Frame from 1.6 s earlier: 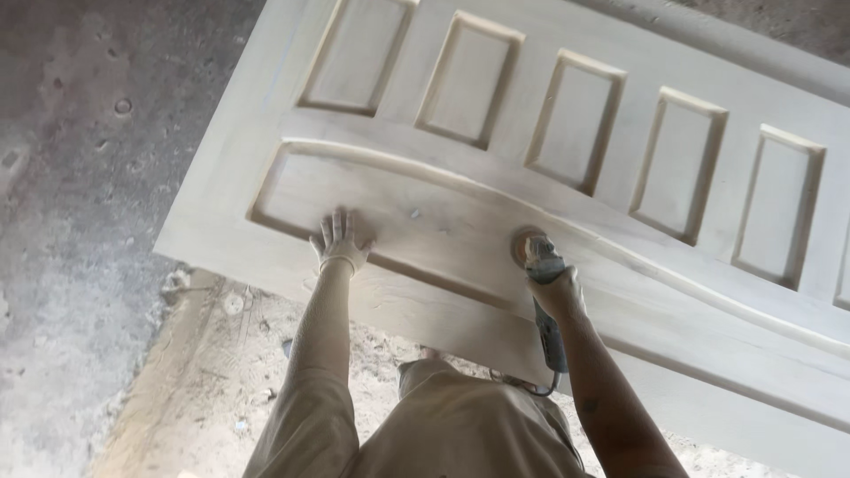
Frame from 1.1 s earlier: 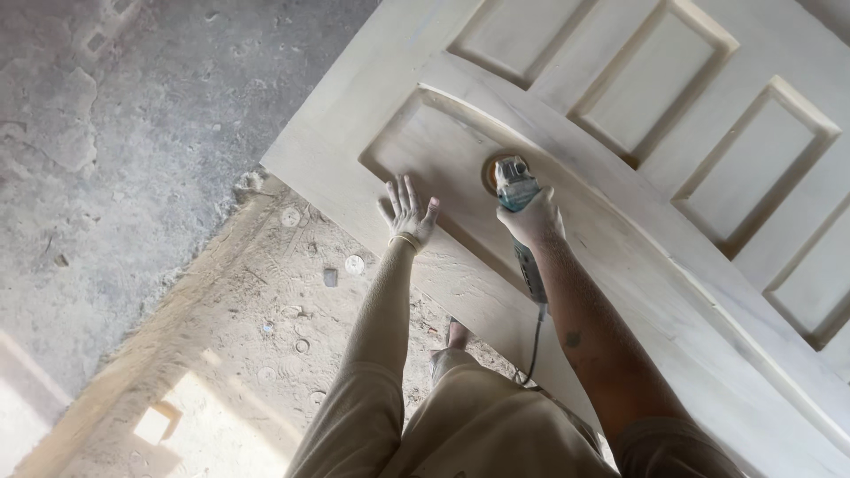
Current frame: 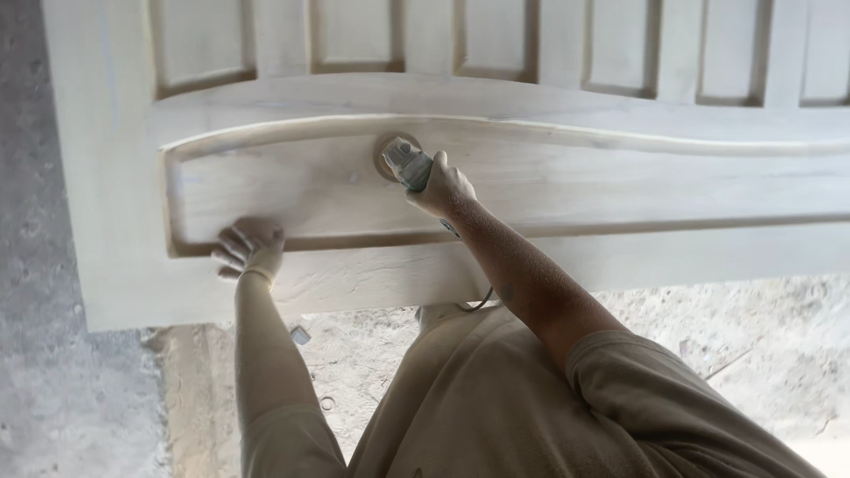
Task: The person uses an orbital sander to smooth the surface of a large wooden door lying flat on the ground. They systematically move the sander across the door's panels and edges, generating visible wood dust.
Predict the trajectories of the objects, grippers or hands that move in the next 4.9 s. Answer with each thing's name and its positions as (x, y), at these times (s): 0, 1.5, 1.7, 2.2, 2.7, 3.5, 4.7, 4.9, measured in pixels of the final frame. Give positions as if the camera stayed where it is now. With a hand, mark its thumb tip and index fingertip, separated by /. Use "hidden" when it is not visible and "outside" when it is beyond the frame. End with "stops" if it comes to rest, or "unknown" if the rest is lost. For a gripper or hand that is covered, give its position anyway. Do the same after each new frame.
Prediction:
corded handheld disc sander: (418, 175) (756, 200) (798, 200) (765, 235) (643, 232) (524, 263) (574, 290) (560, 272)
left hand: (278, 223)/(228, 225) (569, 244)/(547, 182) (565, 250)/(545, 188) (579, 230)/(551, 178) (526, 264)/(519, 230) (407, 328)/(375, 303) (408, 301)/(382, 265) (453, 318)/(427, 283)
right hand: (412, 195)/(434, 165) (737, 202)/(762, 207) (781, 198)/(807, 211) (746, 235)/(773, 243) (628, 246)/(658, 240) (506, 271)/(532, 243) (551, 288)/(592, 273) (539, 272)/(583, 258)

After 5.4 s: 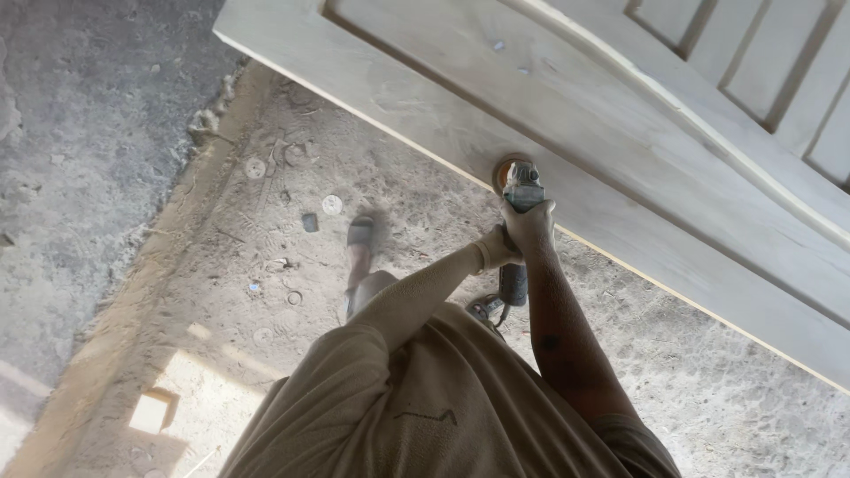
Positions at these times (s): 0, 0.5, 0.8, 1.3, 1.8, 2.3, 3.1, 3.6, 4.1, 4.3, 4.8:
corded handheld disc sander: (519, 212) (412, 177) (367, 148) (342, 130) (425, 190) (509, 256) (628, 334) (559, 285) (473, 218) (426, 195) (519, 249)
left hand: (531, 266)/(526, 247) (441, 220)/(425, 183) (392, 190)/(396, 164) (378, 170)/(345, 141) (454, 232)/(436, 199) (525, 300)/(530, 274) (614, 377)/(624, 356) (559, 335)/(551, 287) (489, 264)/(476, 226) (449, 242)/(429, 209) (536, 295)/(520, 255)
right hand: (503, 205)/(541, 210) (381, 174)/(425, 168) (331, 142)/(375, 130) (314, 136)/(352, 119) (400, 194)/(438, 184) (490, 259)/(526, 256) (620, 324)/(647, 343) (542, 280)/(580, 291) (449, 217)/(492, 218) (410, 206)/(447, 197) (504, 255)/(539, 249)

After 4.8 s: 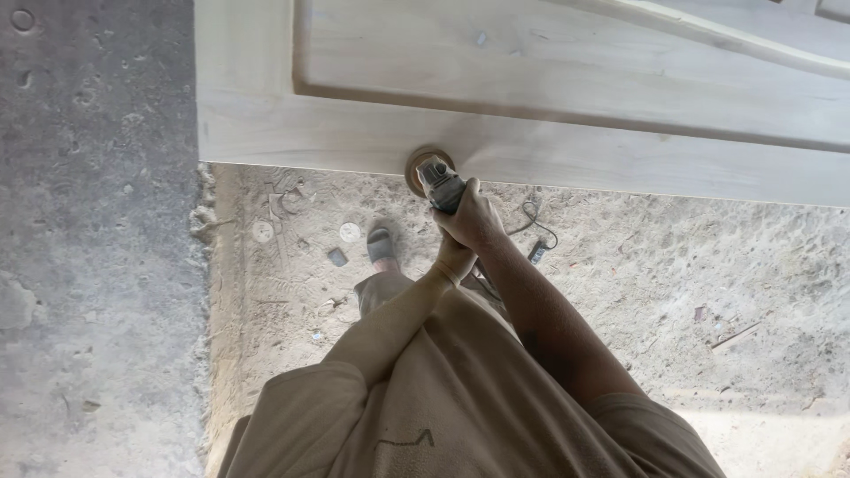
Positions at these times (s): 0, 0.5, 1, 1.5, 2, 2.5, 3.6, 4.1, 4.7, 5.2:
corded handheld disc sander: (449, 199) (536, 197) (632, 220) (510, 185) (358, 172) (303, 158) (446, 179) (501, 187) (591, 188) (670, 202)
left hand: (488, 234)/(458, 204) (562, 242)/(557, 209) (475, 217)/(468, 179) (335, 193)/(311, 166) (263, 181)/(249, 173) (199, 199)/(238, 189) (368, 172)/(339, 147) (404, 192)/(387, 141) (386, 190)/(364, 143) (387, 198)/(367, 150)
right hand: (432, 213)/(465, 190) (520, 205)/(555, 193) (619, 198)/(660, 212) (490, 195)/(528, 183) (343, 192)/(372, 162) (291, 178)/(321, 138) (432, 198)/(463, 178) (488, 202)/(522, 188) (571, 201)/(605, 191) (650, 206)/(683, 208)

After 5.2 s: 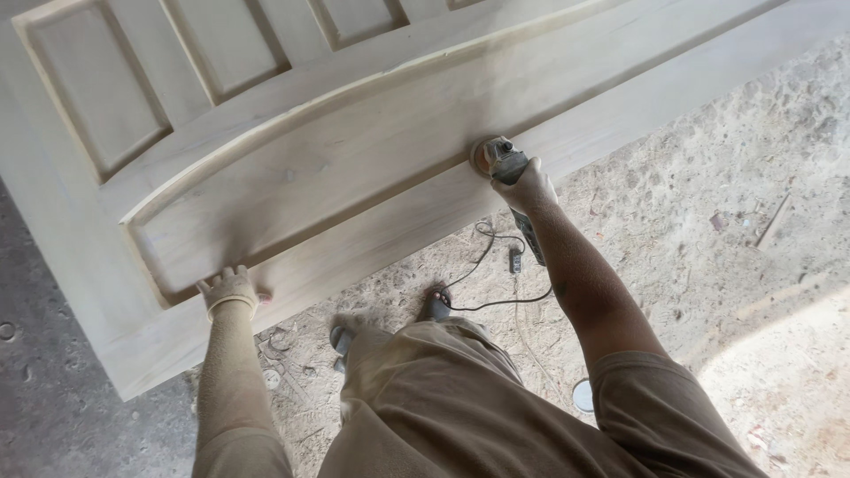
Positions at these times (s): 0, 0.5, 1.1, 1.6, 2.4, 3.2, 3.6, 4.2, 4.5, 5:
corded handheld disc sander: (510, 173) (536, 180) (389, 218) (309, 262) (312, 264) (490, 175) (570, 146) (481, 189) (486, 188) (587, 136)
left hand: (274, 301)/(239, 270) (273, 303)/(244, 268) (277, 249)/(269, 248) (202, 323)/(190, 319) (257, 291)/(235, 274) (402, 240)/(355, 210) (402, 250)/(356, 216) (396, 256)/(353, 224) (391, 257)/(348, 226) (447, 211)/(417, 190)
right hand: (493, 186)/(527, 170) (513, 180)/(555, 175) (372, 236)/(405, 211) (300, 281)/(321, 250) (308, 287)/(331, 256) (476, 192)/(507, 178) (552, 154)/(585, 153) (477, 208)/(501, 193) (483, 210)/(506, 192) (572, 153)/(598, 143)

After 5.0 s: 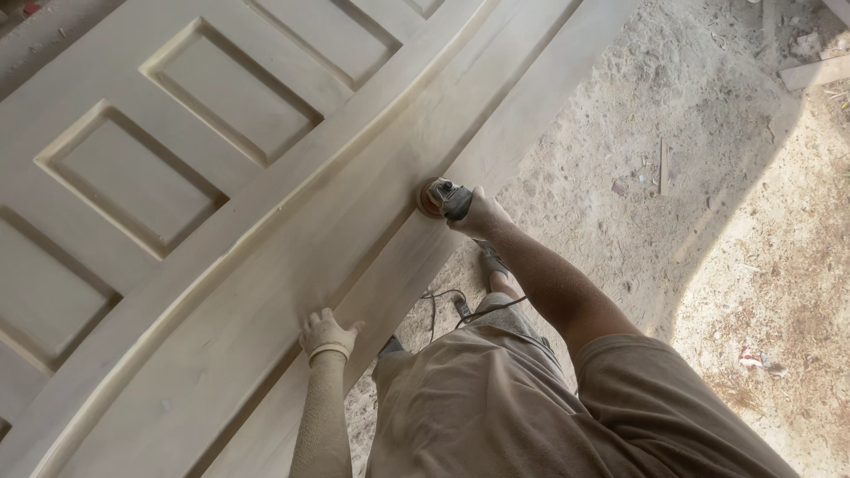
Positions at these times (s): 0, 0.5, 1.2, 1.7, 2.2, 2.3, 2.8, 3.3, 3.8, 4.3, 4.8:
corded handheld disc sander: (457, 204) (477, 167) (560, 100) (472, 167) (372, 280) (346, 313) (356, 295) (439, 185) (525, 117) (541, 103) (442, 195)
left hand: (363, 325)/(327, 315) (362, 315)/(325, 299) (367, 287)/(319, 300) (412, 281)/(371, 260) (332, 380)/(265, 381) (321, 402)/(251, 407) (305, 413)/(249, 412) (373, 316)/(335, 295) (395, 297)/(355, 279) (394, 285)/(355, 271) (364, 312)/(326, 293)
right hand: (450, 227)/(471, 205) (475, 188)/(495, 167) (542, 100)/(562, 91) (465, 187)/(488, 162) (385, 299)/(390, 270) (364, 330)/(365, 299) (367, 315)/(374, 282) (440, 207)/(458, 176) (515, 134)/(541, 109) (523, 109)/(551, 86) (434, 212)/(452, 179)

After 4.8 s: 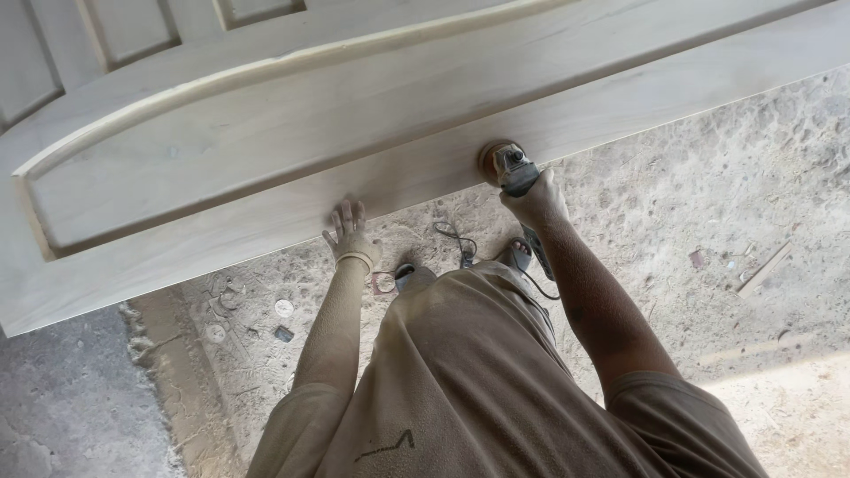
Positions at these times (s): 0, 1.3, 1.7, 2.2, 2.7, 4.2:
corded handheld disc sander: (521, 185) (499, 199) (555, 188) (632, 174) (672, 154) (613, 196)
left hand: (379, 240)/(358, 201) (373, 245)/(349, 217) (405, 236)/(379, 207) (427, 223)/(400, 197) (420, 225)/(395, 201) (416, 224)/(390, 188)
right hand: (503, 195)/(539, 176) (486, 220)/(519, 204) (540, 210)/(573, 194) (615, 190)/(649, 178) (647, 145)/(685, 144) (602, 211)/(632, 203)

